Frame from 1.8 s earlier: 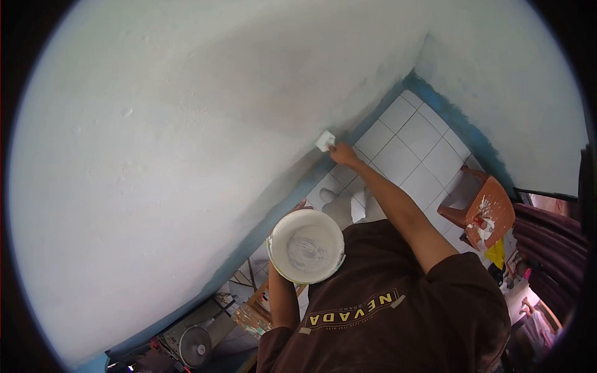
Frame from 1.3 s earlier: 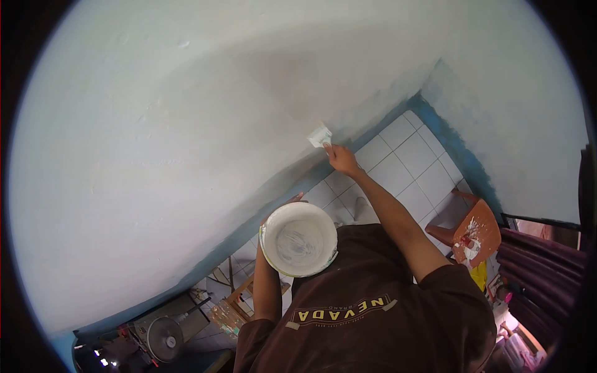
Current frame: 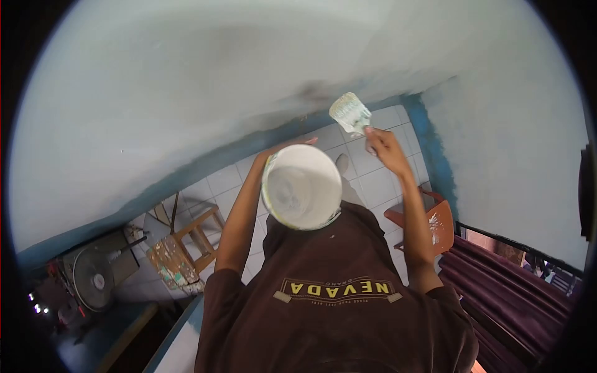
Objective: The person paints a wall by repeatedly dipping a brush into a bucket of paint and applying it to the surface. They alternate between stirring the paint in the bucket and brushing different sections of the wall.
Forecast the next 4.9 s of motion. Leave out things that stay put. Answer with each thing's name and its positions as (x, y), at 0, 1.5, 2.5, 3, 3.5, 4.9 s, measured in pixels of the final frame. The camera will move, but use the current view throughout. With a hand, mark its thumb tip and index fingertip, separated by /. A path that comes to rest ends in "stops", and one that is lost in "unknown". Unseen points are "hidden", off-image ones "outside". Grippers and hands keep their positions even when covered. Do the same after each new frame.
white paint brush: (354, 117) (308, 184) (304, 177) (304, 190) (312, 194) (304, 191)
left hand: (307, 141)/(307, 152) (333, 154)/(337, 155) (336, 149)/(339, 151) (330, 152)/(334, 155) (322, 152)/(326, 156) (315, 143)/(321, 147)
right hand: (367, 130)/(365, 147) (323, 189)/(310, 185) (316, 188)/(309, 180) (316, 204)/(306, 193) (333, 200)/(322, 195) (321, 197)/(311, 189)

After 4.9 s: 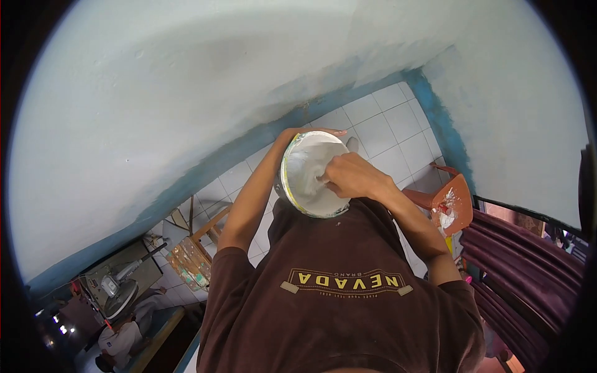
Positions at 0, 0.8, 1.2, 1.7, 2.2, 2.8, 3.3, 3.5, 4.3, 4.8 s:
white paint brush: (315, 178) (346, 145) (387, 66) hidden outside outside hidden outside outside outside
small white paint bucket: (313, 174) (313, 172) (312, 169) (317, 166) stops
left hand: (322, 129)/(330, 133) (313, 127)/(323, 131) (324, 128)/(321, 141) (320, 126)/(328, 135) (321, 123)/(329, 134) (328, 118)/(337, 135) (326, 119)/(327, 139) (326, 116)/(328, 137) (315, 116)/(323, 134) (319, 119)/(326, 138)
right hand: (334, 182)/(322, 175) (367, 155)/(359, 161) (400, 90)/(393, 79) unknown

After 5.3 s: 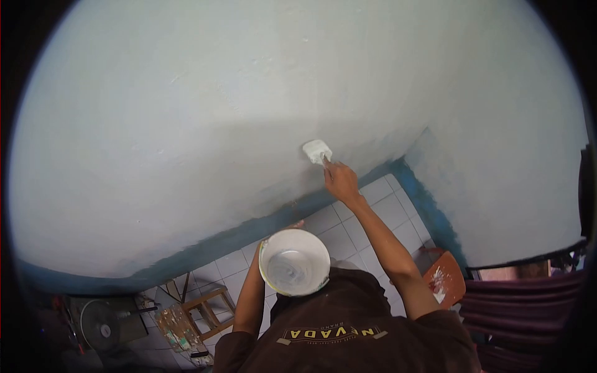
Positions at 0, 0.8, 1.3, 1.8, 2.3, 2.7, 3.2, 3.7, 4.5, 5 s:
white paint brush: (319, 153) (297, 145) (301, 124) (312, 80) (311, 133) (302, 60) (309, 167) (291, 97) (286, 107) (329, 204)
left hand: (289, 223)/(298, 235) (283, 227)/(291, 228) (289, 231)/(295, 232) (287, 232)/(292, 230) (282, 227)/(292, 230) (285, 237)/(294, 227) (292, 231)/(299, 240) (291, 226)/(295, 235) (290, 236)/(296, 229) (292, 228)/(297, 243)
right hand: (326, 170)/(323, 155) (305, 160)/(305, 149) (306, 136)/(304, 145) (318, 89)/(316, 110) (315, 142)/(314, 159) (309, 66)/(308, 90) (310, 167)/(310, 180) (297, 112)/(297, 123) (292, 119)/(295, 134) (331, 211)/(332, 218)

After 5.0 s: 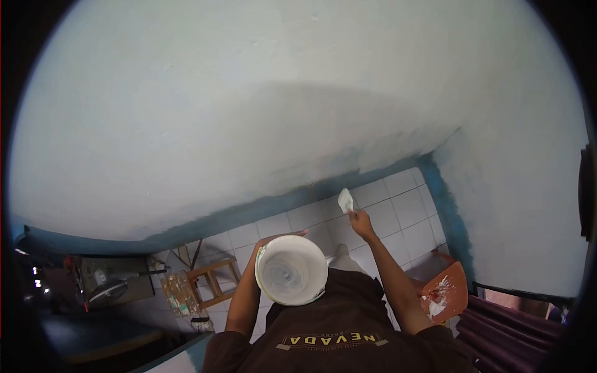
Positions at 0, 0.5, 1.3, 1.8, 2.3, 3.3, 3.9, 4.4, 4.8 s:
white paint brush: (347, 202) (386, 107) (353, 120) (338, 78) (357, 74) (329, 16) (360, 150) (340, 168) (347, 101)
small white paint bucket: (291, 269) (264, 270) (265, 276) (265, 287) (265, 289) (265, 288) (267, 282) (294, 278) (296, 271)
left hand: (300, 231)/(303, 246) (275, 246)/(284, 242) (259, 249)/(277, 251) (274, 267)/(286, 264) (272, 272)/(283, 270) (274, 272)/(285, 268) (256, 261)/(278, 249) (287, 251)/(302, 245) (286, 239)/(306, 236)
right hand: (348, 211)/(348, 217) (401, 136)/(400, 117) (362, 147)/(362, 128) (342, 115)/(345, 88) (370, 113)/(373, 89) (336, 50)/(342, 25) (363, 174)/(368, 164) (342, 185)/(349, 179) (347, 137)/(358, 128)

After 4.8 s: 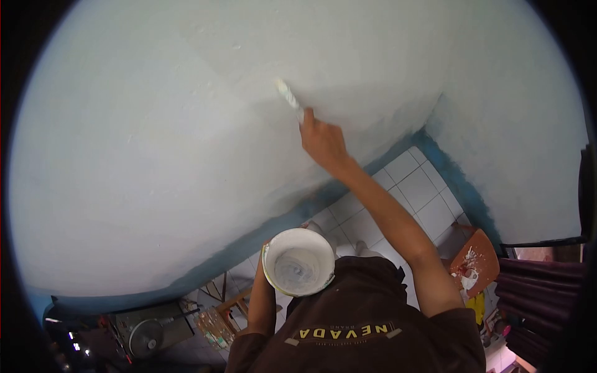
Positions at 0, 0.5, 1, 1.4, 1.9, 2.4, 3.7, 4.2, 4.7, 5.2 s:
white paint brush: (290, 97) (309, 131) (318, 177) (339, 213) (324, 256) (328, 268) (316, 278) (307, 286) (305, 215) (298, 136)
small white paint bucket: (298, 262) (298, 255) (307, 266) (317, 264) (329, 263) hidden hidden hidden hidden (271, 283)
left hand: (281, 233)/(301, 228) (284, 226)/(306, 224) (300, 237)/(310, 231) (325, 233)/(333, 238) (342, 235)/(348, 241) unknown
right hand: (300, 126)/(307, 116) (317, 153)/(323, 149) (324, 188)/(331, 190) (358, 214)/(352, 206) (346, 263)/(336, 263) (345, 265)/(338, 265) (331, 278)/(330, 276) (321, 285)/(317, 284) (316, 230)/(314, 226) (304, 156)/(304, 143)

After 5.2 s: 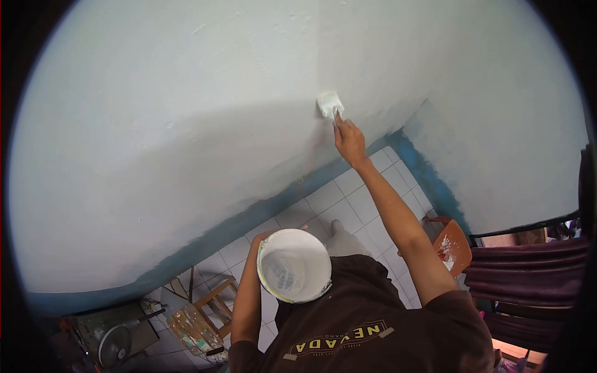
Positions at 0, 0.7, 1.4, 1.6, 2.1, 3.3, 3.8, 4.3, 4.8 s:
white paint brush: (331, 107) (324, 135) (330, 145) (335, 145) (332, 147) (327, 133) (331, 135) (327, 156) (336, 127)
small white paint bucket: (294, 266) (314, 249) (340, 236) (336, 237) (336, 231) (332, 231) (314, 239) (326, 227) (329, 222)
left hand: (295, 241)/(301, 241) (308, 211)/(317, 214) (334, 194)/(340, 211) (327, 195)/(333, 210) (337, 203)/(337, 200) (327, 191)/(329, 203) (293, 203)/(307, 204) (287, 167)/(306, 196) (307, 165)/(312, 193)
right hand: (335, 128)/(336, 116) (330, 152)/(328, 139) (337, 155)/(333, 145) (343, 159)/(340, 149) (337, 159)/(335, 147) (332, 142)/(331, 148) (335, 141)/(337, 157) (334, 161)/(336, 170) (343, 137)/(343, 151)

